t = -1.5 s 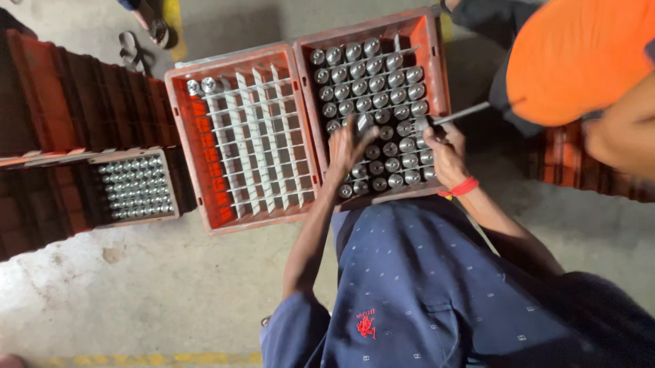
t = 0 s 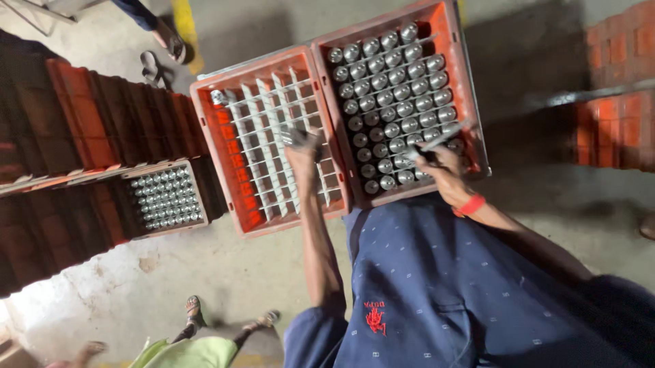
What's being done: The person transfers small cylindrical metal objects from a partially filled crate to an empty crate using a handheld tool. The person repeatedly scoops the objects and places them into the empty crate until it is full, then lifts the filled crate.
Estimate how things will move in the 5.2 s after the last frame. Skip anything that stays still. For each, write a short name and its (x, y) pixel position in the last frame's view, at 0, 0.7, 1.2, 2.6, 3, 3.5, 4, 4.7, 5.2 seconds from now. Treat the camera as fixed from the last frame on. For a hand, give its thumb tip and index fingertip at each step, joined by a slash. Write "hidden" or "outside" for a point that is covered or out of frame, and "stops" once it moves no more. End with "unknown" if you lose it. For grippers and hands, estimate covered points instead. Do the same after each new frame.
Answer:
metal gauge tool with rod handle: (432, 144) (430, 149) (498, 123) (415, 144) (425, 160) (530, 119) (503, 144) (426, 180) (440, 160)
small steel cylinder: (292, 137) (404, 176) (421, 52) (435, 48) (435, 48) (435, 48) (435, 48) hidden hidden
small steel cylinder: (218, 97) (218, 97) (218, 97) (351, 169) (401, 182) (411, 52) (425, 24) hidden hidden
left hand: (311, 133)/(305, 138) (418, 182)/(408, 170) (422, 58)/(421, 38) (361, 166)/(353, 159) (412, 190)/(406, 175) (420, 62)/(405, 32) (385, 111)/(380, 100) (370, 203)/(374, 180) (393, 182)/(392, 174)
right hand: (418, 163)/(416, 146) (427, 169)/(418, 150) (478, 132)/(481, 120) (403, 163)/(403, 146) (418, 183)/(411, 163) (509, 127)/(515, 116) (499, 146)/(492, 143) (408, 192)/(406, 183) (409, 158)/(396, 161)

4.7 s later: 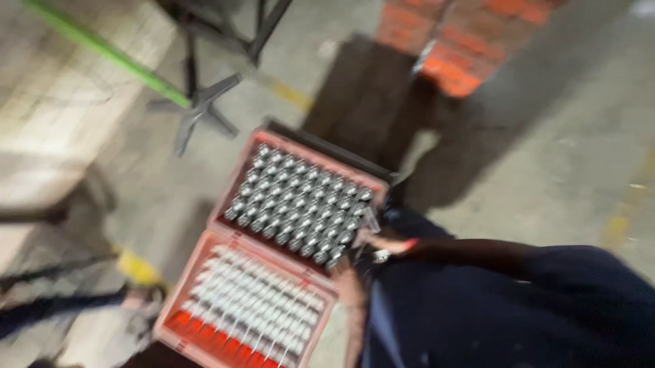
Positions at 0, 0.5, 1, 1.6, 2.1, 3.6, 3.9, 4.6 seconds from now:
red crate filled with metal cylinders: (299, 202) (297, 200) (347, 192) (353, 200) (395, 170) outside outside hidden
metal gauge tool with rod handle: (369, 219) (359, 200) hidden hidden hidden hidden hidden hidden
left hand: (358, 270)/(343, 252) (355, 241)/(349, 236) (304, 230)/(293, 241) (312, 238)/(315, 238) (336, 172)/(336, 176) outside outside (369, 183)/(345, 192)
right hand: (366, 239)/(361, 234) (338, 221)/(335, 230) (380, 155)/(386, 153) (395, 177)/(409, 169) (411, 145)/(422, 145) unknown

